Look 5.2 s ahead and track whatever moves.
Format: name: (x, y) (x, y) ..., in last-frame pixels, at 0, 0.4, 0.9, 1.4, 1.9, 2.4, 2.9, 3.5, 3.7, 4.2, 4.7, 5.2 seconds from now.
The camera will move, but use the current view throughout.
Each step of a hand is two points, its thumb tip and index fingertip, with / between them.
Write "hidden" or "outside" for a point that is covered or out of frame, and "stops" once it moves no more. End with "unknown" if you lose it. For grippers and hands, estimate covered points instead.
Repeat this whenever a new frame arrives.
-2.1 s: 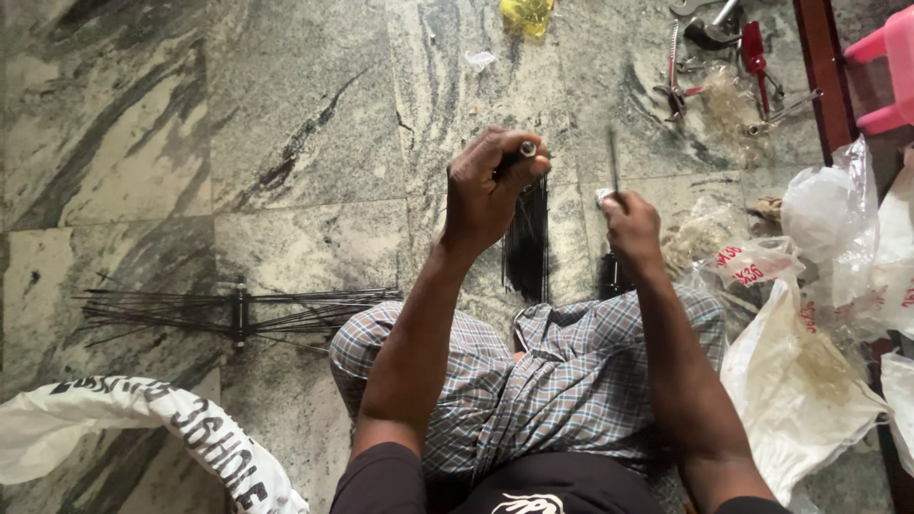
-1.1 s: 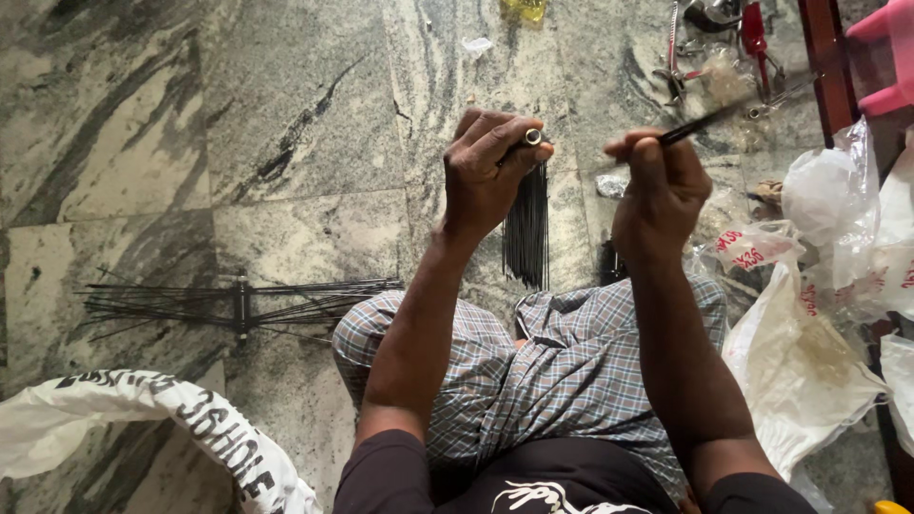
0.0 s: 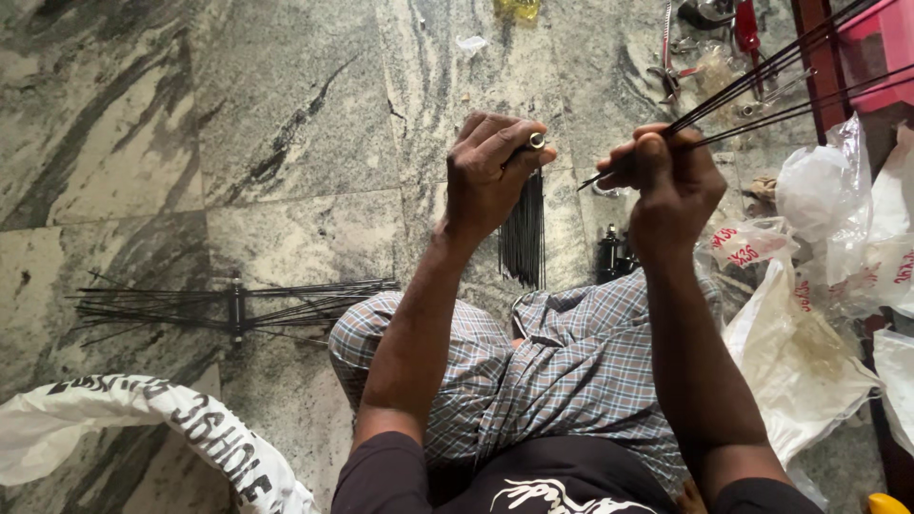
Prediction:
handful of black spokes: (721, 104) (703, 84) (710, 90) (714, 94) (691, 86) (683, 104) (676, 89) (667, 84) (666, 85) (575, 128) (663, 86) (643, 98)
left hand: (554, 152)/(540, 130) (560, 151)/(542, 128) (561, 154)/(544, 130) (561, 155)/(544, 131) (563, 159)/(547, 131) (558, 160)/(548, 132) (559, 157)/(549, 129) (559, 157)/(548, 129) (559, 158)/(549, 129) (560, 161)/(554, 134) stops
right hand: (652, 134)/(643, 131) (609, 131)/(606, 125) (612, 136)/(609, 123) (627, 132)/(622, 124) (604, 129)/(600, 124) (627, 121)/(617, 120) (605, 125)/(601, 124) (602, 126)/(596, 123) (604, 123)/(598, 120) (570, 153)/(582, 153) (605, 124)/(598, 125) (605, 131)/(596, 139)

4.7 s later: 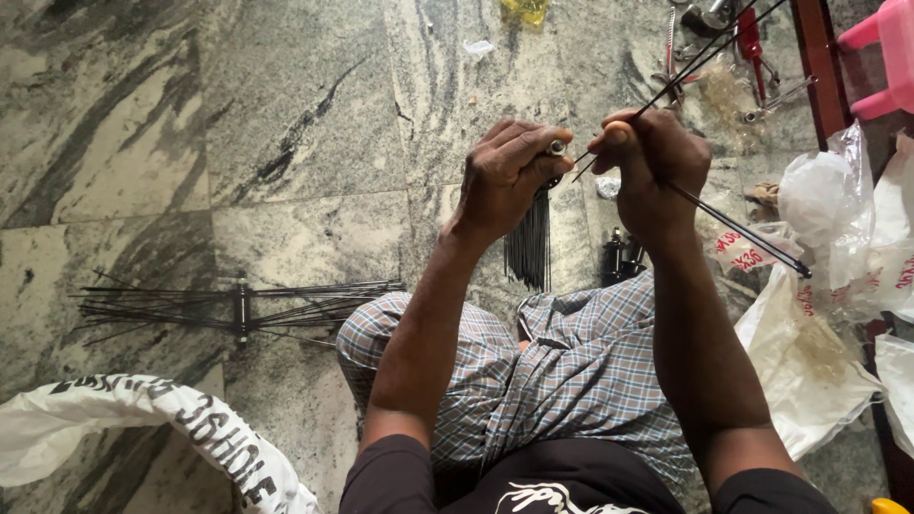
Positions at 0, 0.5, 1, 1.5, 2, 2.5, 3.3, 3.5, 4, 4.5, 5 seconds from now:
handful of black spokes: (671, 89) (651, 101) (682, 89) (705, 102) (729, 116) (726, 101) (592, 159) (581, 134) (665, 91) (621, 107) hidden
left hand: (570, 163)/(566, 134) (572, 162)/(567, 133) (574, 164)/(567, 135) (559, 150)/(561, 127) (550, 145)/(547, 128) (558, 151)/(555, 132) (565, 156)/(566, 133) (558, 152)/(560, 131) stops
right hand: (614, 126)/(606, 127) (613, 133)/(603, 141) (637, 112)/(624, 112) (624, 141)/(616, 164) (666, 127)/(647, 131) (656, 124)/(640, 126) (614, 118)/(611, 124) (575, 155)/(588, 155) (631, 111)/(626, 103) (572, 138)/(570, 132) (607, 128)/(608, 117)

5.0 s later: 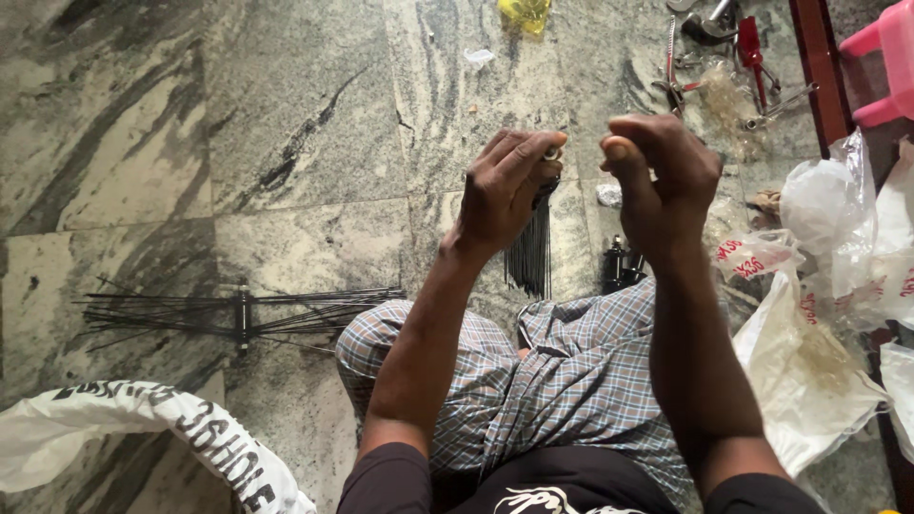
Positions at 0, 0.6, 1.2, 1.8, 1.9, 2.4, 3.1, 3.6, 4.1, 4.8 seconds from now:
black bicycle wheel hub: (548, 166) (535, 173) (548, 191) (650, 237) (665, 239) (709, 235) (641, 170) (620, 171) (615, 166) (608, 182)
handful of black spokes: hidden hidden hidden hidden hidden (691, 280) hidden hidden hidden (611, 209)
left hand: (555, 160)/(560, 134) (551, 150)/(562, 126) (576, 175)/(584, 150) (688, 241)/(705, 213) (701, 240)/(724, 214) (712, 229)/(742, 201) (680, 152)/(694, 122) (657, 150)/(663, 121) (652, 138)/(654, 111) (638, 145)/(638, 119)
right hand: (604, 138)/(605, 127) (518, 235)/(536, 151) (505, 231)/(518, 173) (600, 255)/(634, 197) (616, 265)/(652, 201) (655, 274)/(699, 184) (586, 224)/(602, 157) (581, 217)/(597, 163) (587, 208)/(600, 145) (595, 222)/(592, 175)

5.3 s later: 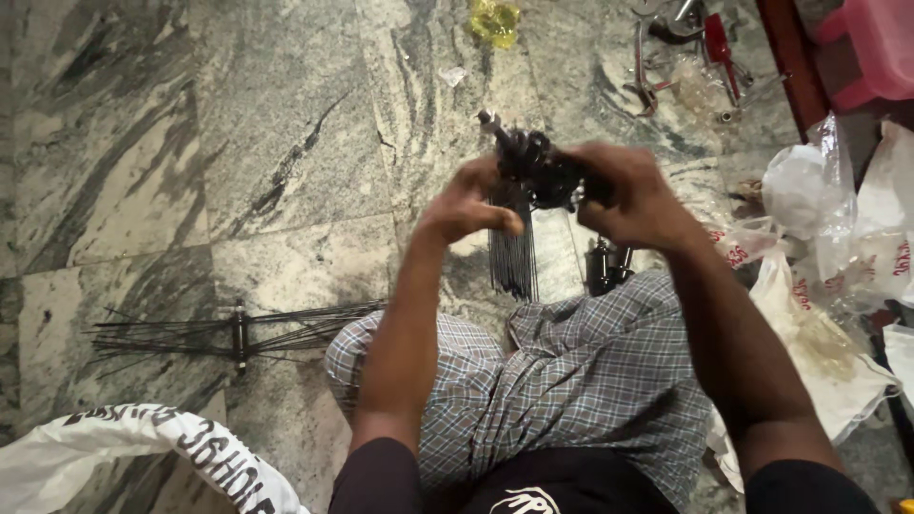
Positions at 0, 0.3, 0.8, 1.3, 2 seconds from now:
black bicycle wheel hub: (526, 158) (607, 127) (569, 210) (534, 250) (508, 200)
handful of black spokes: (571, 193) (563, 164) (554, 137) (557, 179) (569, 112)
left hand: (524, 223)/(537, 159) (536, 205)/(534, 196) (570, 63)/(522, 73) (578, 68)/(628, 23) (492, 193)/(443, 178)
right hand: (583, 199)/(557, 161) (665, 156)/(649, 110) (619, 222)/(603, 171) (557, 119)/(538, 132) (561, 113)/(533, 117)

